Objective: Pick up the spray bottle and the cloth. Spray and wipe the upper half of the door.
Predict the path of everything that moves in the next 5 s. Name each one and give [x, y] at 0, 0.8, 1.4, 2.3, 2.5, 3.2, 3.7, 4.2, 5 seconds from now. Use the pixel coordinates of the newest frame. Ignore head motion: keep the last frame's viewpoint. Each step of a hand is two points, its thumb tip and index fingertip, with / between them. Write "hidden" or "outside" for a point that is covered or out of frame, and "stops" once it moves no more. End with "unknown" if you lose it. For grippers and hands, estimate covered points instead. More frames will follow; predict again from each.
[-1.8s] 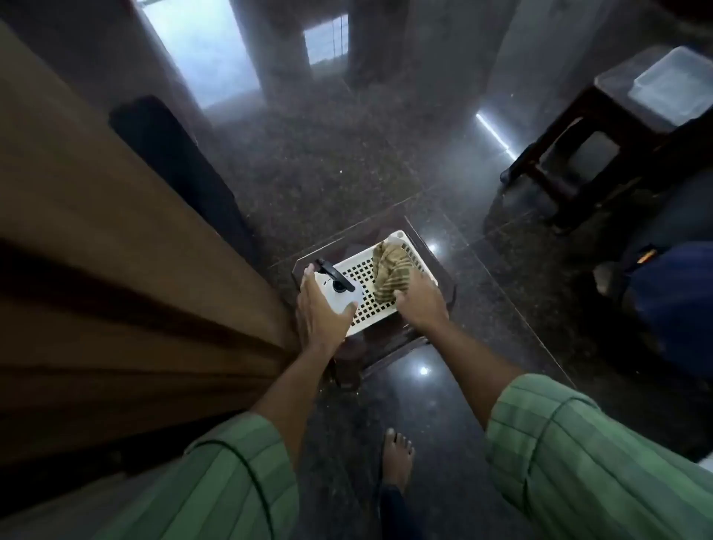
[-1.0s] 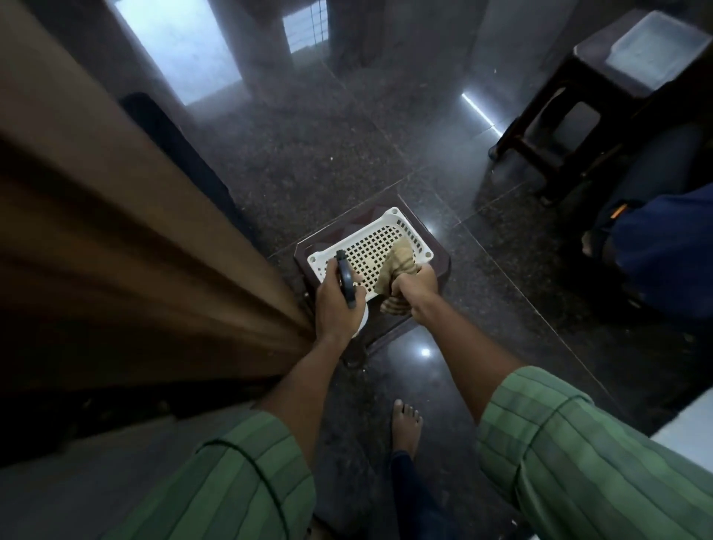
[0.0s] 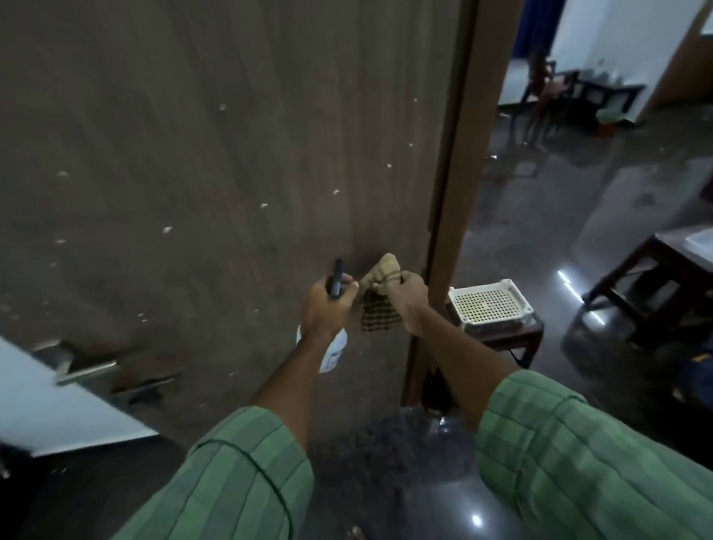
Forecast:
white spray bottle with black nozzle: [330, 323] outside hidden hidden hidden hidden hidden hidden hidden
tan striped cloth: [381, 293] outside hidden hidden hidden hidden hidden hidden hidden
left hand: [356, 285]/[353, 286] outside unknown
right hand: [374, 288]/[384, 287] outside unknown

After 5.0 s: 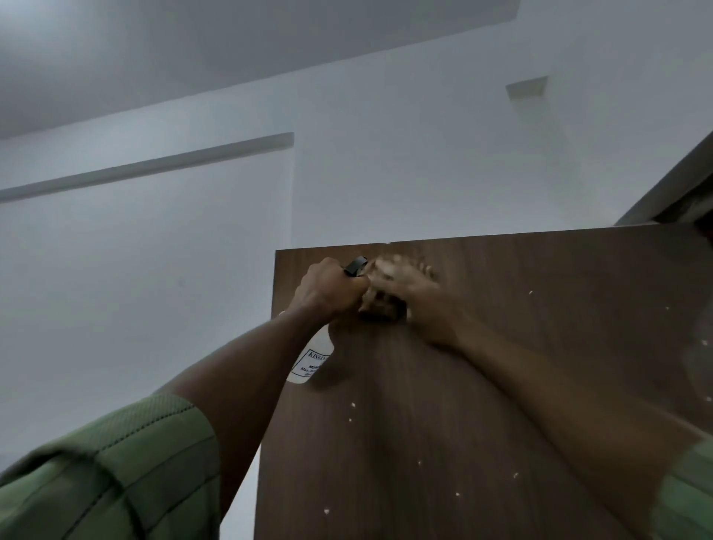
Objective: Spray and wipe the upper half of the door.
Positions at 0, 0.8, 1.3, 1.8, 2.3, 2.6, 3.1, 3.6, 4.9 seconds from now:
white spray bottle with black nozzle: [320, 334] [360, 336] [397, 326] [419, 344] [461, 331] [480, 321] [505, 319] [532, 320] [595, 308]
tan striped cloth: [392, 289] [441, 279] [465, 247] [491, 239] [522, 266] [536, 242] [564, 262] [587, 290] [676, 277]
left hand: [365, 277]/[350, 295] [400, 278]/[387, 293] [448, 267]/[429, 282] [468, 291]/[451, 301] [506, 273]/[488, 288] [531, 260]/[506, 276] [549, 261]/[532, 274] [577, 260]/[558, 273] [679, 282]/[659, 284]
right hand: [413, 294]/[373, 270] [464, 287]/[425, 262] [478, 263]/[458, 233] [518, 241]/[482, 222] [533, 281]/[498, 250] [554, 255]/[522, 221] [576, 280]/[545, 245] [607, 312]/[568, 279] [697, 288]/[662, 258]

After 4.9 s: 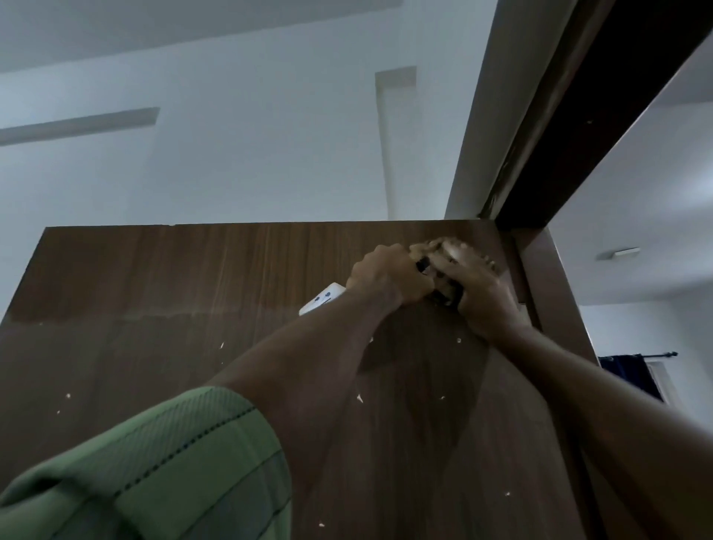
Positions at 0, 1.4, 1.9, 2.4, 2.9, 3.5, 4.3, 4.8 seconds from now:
white spray bottle with black nozzle: [343, 301] [378, 335] [342, 340] [307, 357] [267, 365] [228, 374] [159, 387] [136, 364]
tan striped cloth: [451, 273] [491, 347] [470, 323] [432, 295] [399, 318] [359, 355] [333, 290] [288, 316]
left hand: [423, 276]/[408, 278] [462, 317]/[446, 317] [422, 316]/[410, 320] [385, 331]/[368, 330] [349, 331]/[331, 342] [314, 343]/[297, 354] [256, 362]/[241, 362] [228, 325]/[201, 345]
right hand: [468, 285]/[439, 253] [525, 375]/[479, 330] [491, 346]/[456, 303] [446, 313]/[424, 274] [405, 342]/[389, 302] [352, 375]/[337, 345] [356, 318]/[326, 269] [292, 331]/[270, 299]

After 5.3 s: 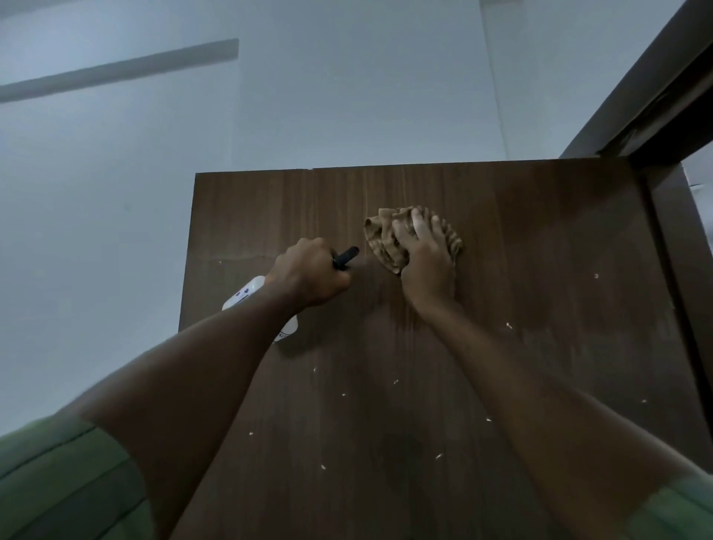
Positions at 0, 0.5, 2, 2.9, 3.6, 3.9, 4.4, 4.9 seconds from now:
white spray bottle with black nozzle: [274, 297] [234, 319] [140, 334] [78, 341] [40, 375] [67, 405] [104, 421] [131, 428]
tan striped cloth: [410, 239] [367, 257] [270, 249] [210, 278] [210, 288] [210, 291] [204, 334] [236, 335]
left hand: [347, 269]/[329, 282] [307, 291]/[290, 304] [210, 295]/[196, 311] [160, 305]/[134, 319] [135, 352]/[117, 360] [154, 395]/[155, 389] [164, 357]/[129, 384] [189, 355]/[178, 378]
right hand: [412, 254]/[401, 224] [365, 269]/[357, 243] [280, 266]/[258, 238] [217, 300]/[193, 274] [236, 306]/[193, 277] [239, 311]/[198, 277] [203, 347]/[198, 316] [237, 346]/[229, 320]

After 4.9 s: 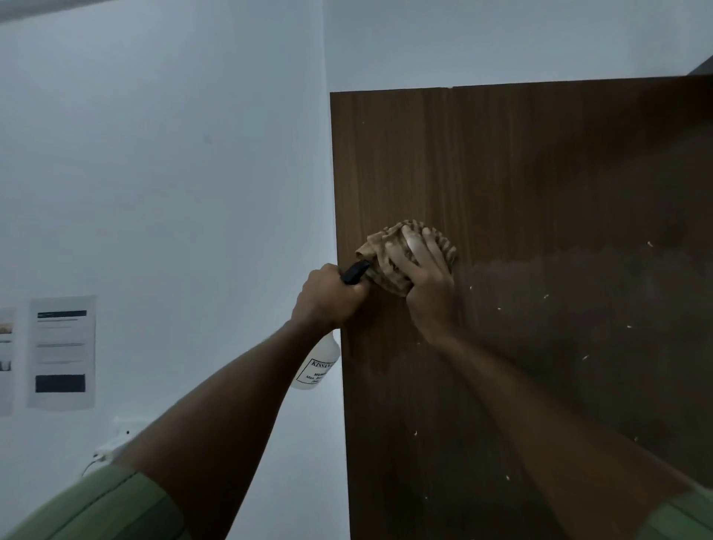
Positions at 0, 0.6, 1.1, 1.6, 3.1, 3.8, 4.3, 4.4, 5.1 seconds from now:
white spray bottle with black nozzle: [326, 338] [371, 353] [388, 338] [423, 344] [524, 333] [530, 323] [558, 314] [557, 309] [589, 320]
tan striped cloth: [405, 256] [440, 331] [468, 341] [510, 350] [596, 273] [596, 296] [621, 314] [626, 305] [680, 236]
left hand: [372, 274]/[355, 296] [407, 293]/[395, 312] [431, 278]/[415, 293] [470, 289]/[452, 299] [563, 274]/[548, 291] [576, 263]/[554, 276] [608, 255]/[585, 265] [606, 252]/[584, 259] [650, 273]/[615, 277]
right hand: [412, 265]/[393, 243] [433, 335]/[426, 312] [464, 346]/[454, 322] [508, 356]/[493, 333] [583, 283]/[572, 261] [592, 311]/[587, 277] [616, 325]/[600, 302] [624, 317]/[604, 295] [708, 243]/[670, 220]

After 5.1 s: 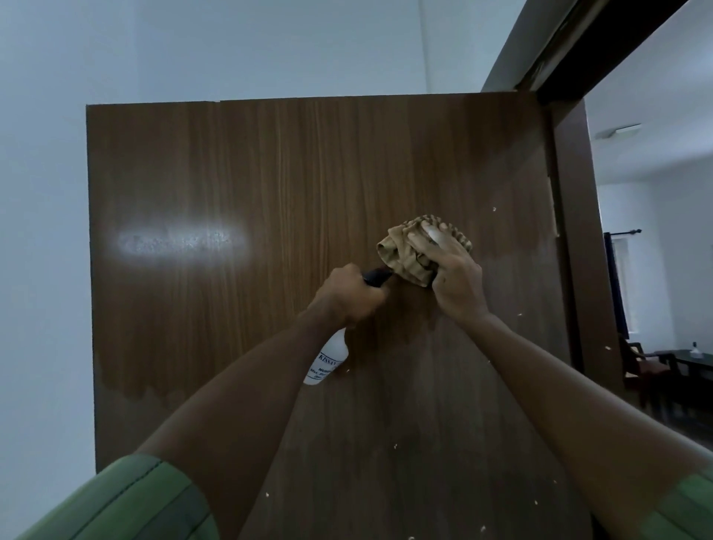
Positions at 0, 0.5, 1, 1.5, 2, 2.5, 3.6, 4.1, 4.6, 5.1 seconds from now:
white spray bottle with black nozzle: [335, 335] [367, 324] [406, 323] [436, 320] [456, 331] [485, 340] [480, 416] [481, 439] [457, 469] [435, 459]
tan striped cloth: [421, 251] [431, 327] [467, 336] [495, 327] [533, 291] [538, 258] [543, 344] [544, 376] [513, 412] [489, 428]
left hand: [388, 287]/[369, 291] [403, 268]/[398, 284] [439, 269]/[437, 286] [472, 267]/[471, 283] [491, 277]/[487, 291] [529, 285]/[516, 299] [523, 369]/[515, 386] [505, 382]/[502, 404] [476, 403]/[464, 423] [453, 391]/[443, 414]
right hand: [442, 258]/[414, 235] [439, 332]/[415, 317] [468, 342]/[448, 326] [495, 334]/[476, 317] [526, 296]/[512, 278] [542, 274]/[530, 246] [545, 363]/[534, 334] [537, 397]/[530, 363] [511, 434]/[499, 397] [489, 454]/[477, 413]

